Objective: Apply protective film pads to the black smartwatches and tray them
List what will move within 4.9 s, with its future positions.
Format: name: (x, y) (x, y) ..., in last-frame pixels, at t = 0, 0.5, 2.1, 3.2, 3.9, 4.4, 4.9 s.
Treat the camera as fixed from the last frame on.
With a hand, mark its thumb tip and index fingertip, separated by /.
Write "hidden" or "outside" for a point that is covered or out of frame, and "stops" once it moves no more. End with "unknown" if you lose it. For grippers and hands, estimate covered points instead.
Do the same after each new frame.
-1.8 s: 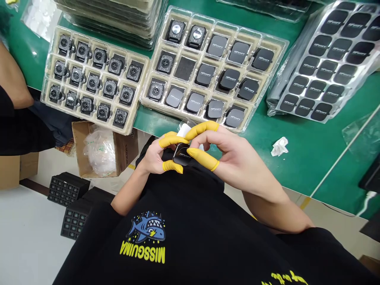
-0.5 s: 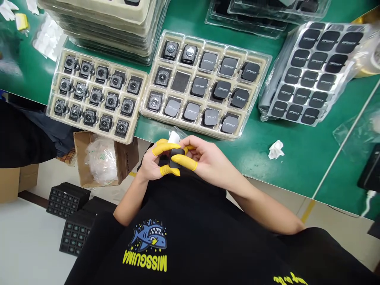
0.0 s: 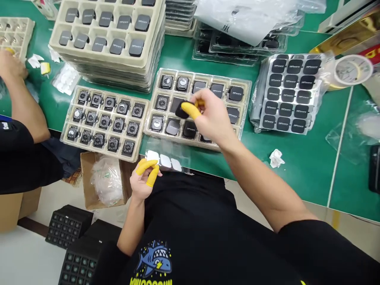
black smartwatch: (182, 110) (178, 107) (178, 102) stops
black smartwatch: (183, 83) (183, 83) (180, 74) (176, 164) (180, 174) (180, 171) (187, 166)
clear backing strip with film pads: (166, 161) (161, 170) (155, 156) (185, 179) (183, 159) (190, 165) (196, 160)
left hand: (159, 174)/(155, 163) (157, 181)/(158, 176) (156, 153)/(150, 138) (181, 169)/(178, 162) (193, 187)/(185, 164) (189, 180)/(179, 160) (189, 171)/(184, 155)
right hand: (179, 110)/(186, 111) (170, 111)/(172, 105) (172, 80)/(172, 69) (184, 165)/(181, 158) (189, 170)/(186, 171) (307, 132)/(313, 132) outside

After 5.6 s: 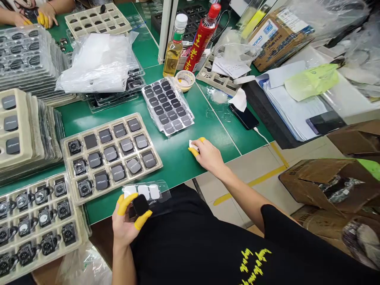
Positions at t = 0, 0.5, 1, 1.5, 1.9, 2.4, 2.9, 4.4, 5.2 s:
black smartwatch: (140, 205) (139, 214) (139, 219) (139, 218) (136, 217) (132, 221) (131, 219) (126, 222) (129, 225)
clear backing strip with film pads: (145, 193) (144, 198) (139, 200) (137, 199) (139, 202) (137, 205) (132, 200) (132, 206) (135, 207)
small white wiping cloth: (194, 146) (145, 219) (134, 216) (129, 214) (130, 230) (132, 234) (123, 215) (129, 235) (126, 240)
left hand: (149, 211)/(135, 196) (149, 230)/(139, 203) (148, 238)/(138, 204) (148, 236)/(137, 204) (145, 236)/(135, 206) (141, 242)/(130, 209) (139, 236)/(130, 205) (137, 243)/(124, 211) (137, 247)/(126, 213)
right hand: (191, 148)/(191, 146) (157, 222)/(140, 233) (147, 223)/(131, 229) (140, 218)/(133, 218) (140, 231)/(134, 233) (143, 234)/(137, 240) (139, 213)/(125, 217) (146, 226)/(131, 239) (141, 236)/(132, 239)

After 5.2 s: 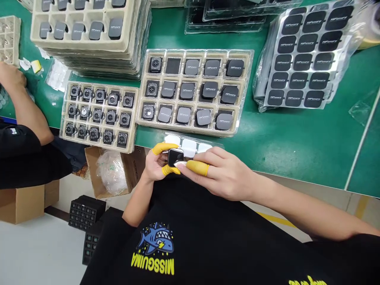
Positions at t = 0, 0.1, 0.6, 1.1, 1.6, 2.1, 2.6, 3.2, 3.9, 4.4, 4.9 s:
black smartwatch: (176, 158) (176, 159) (170, 156) (177, 160) (183, 177) (185, 195) (180, 187) (174, 179) (177, 176) stops
clear backing strip with film pads: (189, 147) (189, 147) (185, 148) (190, 148) (197, 158) (199, 167) (197, 147) (186, 167) stops
small white wiping cloth: (180, 165) (179, 166) (193, 154) (286, 131) (289, 134) stops
black protective film pad: hidden hidden hidden hidden hidden hidden (218, 139) (197, 160) (195, 157) (197, 161) (196, 160)
left hand: (178, 177)/(175, 147) (179, 177)/(177, 149) (174, 173)/(171, 146) (181, 179)/(176, 150) (185, 200)/(186, 166) (187, 202)/(197, 186) unknown
right hand: (192, 171)/(179, 168) (190, 173)/(178, 172) (207, 159)/(187, 154) (282, 135)/(279, 124) (243, 146)/(223, 152) (229, 143)/(208, 142) (226, 160)/(219, 149) (202, 176)/(196, 149) (197, 162)/(193, 146) (196, 163)/(192, 160) (193, 164)/(188, 160)

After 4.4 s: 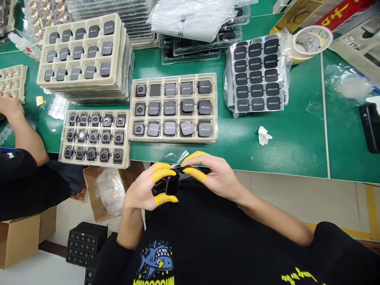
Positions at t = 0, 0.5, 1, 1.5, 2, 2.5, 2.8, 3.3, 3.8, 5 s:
black smartwatch: (172, 185) (172, 184) (173, 186) (173, 186) (173, 187) (173, 186) (165, 182) (171, 166) stops
clear backing strip with film pads: (176, 172) (176, 173) (177, 172) (176, 172) (172, 170) (175, 174) (170, 181) (176, 174) (173, 177) (173, 177)
black protective film pad: (185, 169) (185, 167) (186, 166) (183, 165) (187, 172) (184, 173) (185, 176) (180, 169) (168, 168) (169, 168)
left hand: (178, 205)/(177, 175) (179, 203)/(177, 174) (180, 206)/(178, 175) (179, 205)/(178, 176) (180, 206)/(180, 177) (178, 210)/(178, 176) (167, 203)/(169, 172) (176, 184)/(170, 157) stops
right hand: (185, 170)/(182, 168) (183, 171)/(179, 169) (185, 173)/(188, 153) (184, 173)/(193, 147) (188, 170)/(184, 164) (186, 169)/(182, 171) (191, 180)/(189, 183) (187, 166)/(184, 165) (172, 162)/(173, 163) (171, 163)/(172, 164)

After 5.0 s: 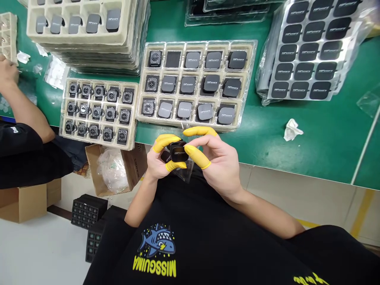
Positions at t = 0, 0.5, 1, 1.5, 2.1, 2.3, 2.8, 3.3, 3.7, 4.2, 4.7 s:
black smartwatch: (178, 151) (178, 151) (177, 152) (182, 157) (182, 156) (180, 157) (180, 157) (179, 65) (171, 56) stops
clear backing strip with film pads: (183, 163) (182, 163) (183, 162) (182, 169) (183, 169) (185, 169) (186, 168) (169, 167) (158, 166) (149, 162) (148, 163)
black protective film pad: (180, 154) (179, 154) (178, 152) (182, 156) (182, 155) (180, 157) (180, 157) (180, 66) (175, 61) (170, 56) (170, 56)
left hand: (186, 172)/(178, 141) (186, 172)/(178, 141) (183, 173)/(179, 141) (186, 178)/(184, 146) (185, 177)/(182, 146) (185, 176)/(182, 147) (185, 173)/(180, 147) (151, 156)/(151, 150) (136, 165)/(138, 163) (127, 162)/(130, 161) (127, 165)/(131, 162)
right hand: (183, 148)/(184, 149) (183, 148)/(184, 150) (180, 155)/(189, 136) (171, 159)/(179, 149) (175, 159)/(179, 149) (180, 146)/(179, 148) (179, 144)/(179, 149) (176, 65)/(175, 62) (166, 58)/(168, 46) (143, 113)/(145, 104) (142, 115)/(138, 104)

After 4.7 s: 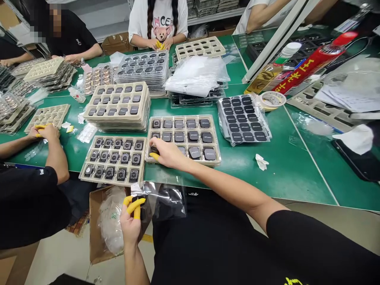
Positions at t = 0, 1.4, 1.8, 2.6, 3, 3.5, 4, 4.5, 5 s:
black smartwatch: (154, 150) (177, 198) (175, 193) (178, 191) (175, 192) (190, 184) (192, 190) (190, 186) (188, 186)
clear backing strip with film pads: (159, 199) (190, 186) (187, 186) (193, 181) (192, 182) (204, 179) (205, 180) (202, 178) (201, 178)
small white wiping cloth: (261, 162) (261, 162) (261, 162) (261, 162) (261, 162) (263, 159) (191, 196) (191, 192) (192, 190)
small clear screen film: hidden (178, 199) (192, 190) (314, 120) hidden hidden hidden hidden hidden
left hand: (140, 202)/(142, 200) (187, 215)/(176, 189) (188, 208)/(175, 185) (182, 195)/(170, 181) (180, 199)/(167, 181) (198, 199)/(187, 176) (197, 206)/(192, 183) (194, 204)/(189, 178) (194, 202)/(187, 178)
right hand: (153, 156)/(150, 149) (174, 191)/(180, 193) (196, 182)/(200, 184) (323, 115)/(331, 115) (323, 126)/(331, 120) (252, 160)/(250, 156) (199, 198)/(188, 197) (200, 192)/(189, 194) (199, 192)/(187, 192)

